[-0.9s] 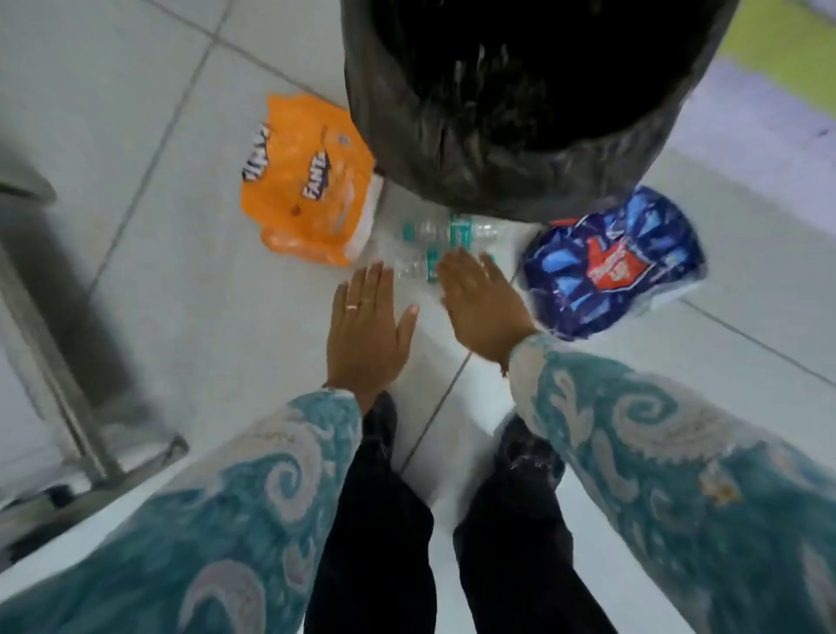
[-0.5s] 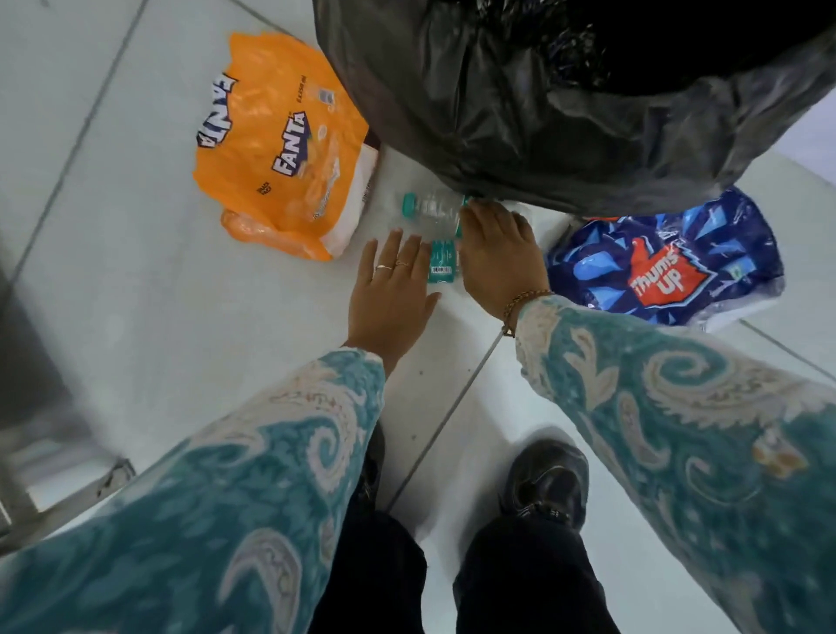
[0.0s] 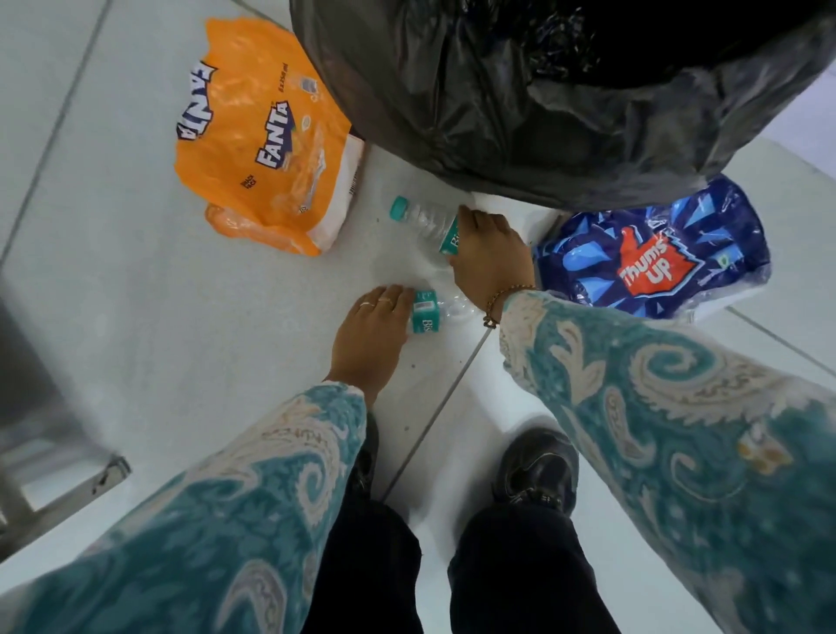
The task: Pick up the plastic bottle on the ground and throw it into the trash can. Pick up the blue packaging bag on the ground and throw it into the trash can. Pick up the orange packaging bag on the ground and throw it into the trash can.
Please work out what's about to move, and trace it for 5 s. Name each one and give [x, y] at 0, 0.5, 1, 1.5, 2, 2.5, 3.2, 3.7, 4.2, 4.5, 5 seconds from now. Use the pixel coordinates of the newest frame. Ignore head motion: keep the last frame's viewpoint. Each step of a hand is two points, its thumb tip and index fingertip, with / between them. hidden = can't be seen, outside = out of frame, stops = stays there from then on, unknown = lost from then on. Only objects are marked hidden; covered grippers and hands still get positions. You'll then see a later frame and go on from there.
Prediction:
small clear plastic bottle with teal label: [445, 230] outside outside [619, 47] [619, 47] [619, 47] hidden hidden hidden hidden hidden
small clear plastic bottle with teal label: [427, 311] [408, 379] [500, 102] outside outside outside hidden hidden hidden hidden hidden
blue Thums Up packaging bag: [654, 258] [654, 258] [654, 258] [654, 258] [654, 258] [636, 313] outside outside stops
orange Fanta packaging bag: [266, 135] [266, 135] [266, 135] [266, 135] [266, 135] [266, 135] [266, 135] [266, 135] [266, 135] [194, 145] hidden
left hand: [398, 355]/[395, 304] [373, 478]/[362, 366] [418, 153]/outside outside [527, 329]/[513, 288] [495, 379]/[477, 336] [276, 475]/[273, 404] [157, 308]/[175, 276] [275, 217]/[281, 163] [196, 237]/[209, 223] unknown
right hand: [451, 250]/[464, 203] outside unknown

